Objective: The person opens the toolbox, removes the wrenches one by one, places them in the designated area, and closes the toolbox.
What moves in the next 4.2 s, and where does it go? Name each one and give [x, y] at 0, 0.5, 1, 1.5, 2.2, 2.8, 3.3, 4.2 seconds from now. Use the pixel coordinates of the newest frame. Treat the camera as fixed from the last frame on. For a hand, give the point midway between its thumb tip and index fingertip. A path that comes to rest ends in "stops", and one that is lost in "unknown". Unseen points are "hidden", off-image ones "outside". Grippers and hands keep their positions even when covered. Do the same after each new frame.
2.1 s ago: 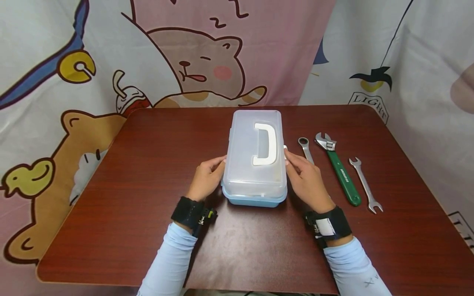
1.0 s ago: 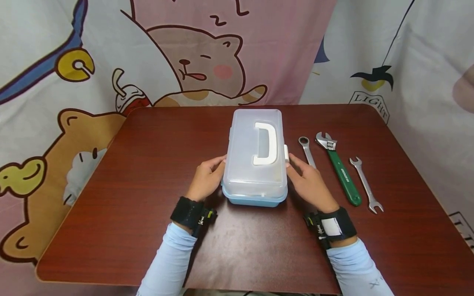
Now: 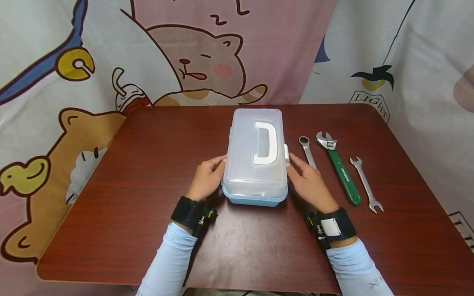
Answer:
left hand: [227, 157] [227, 157] [227, 158] [227, 157] [227, 157] [228, 158] [228, 158] [237, 182]
right hand: [289, 158] [289, 158] [289, 158] [289, 158] [289, 158] [288, 158] [284, 161] [283, 175]

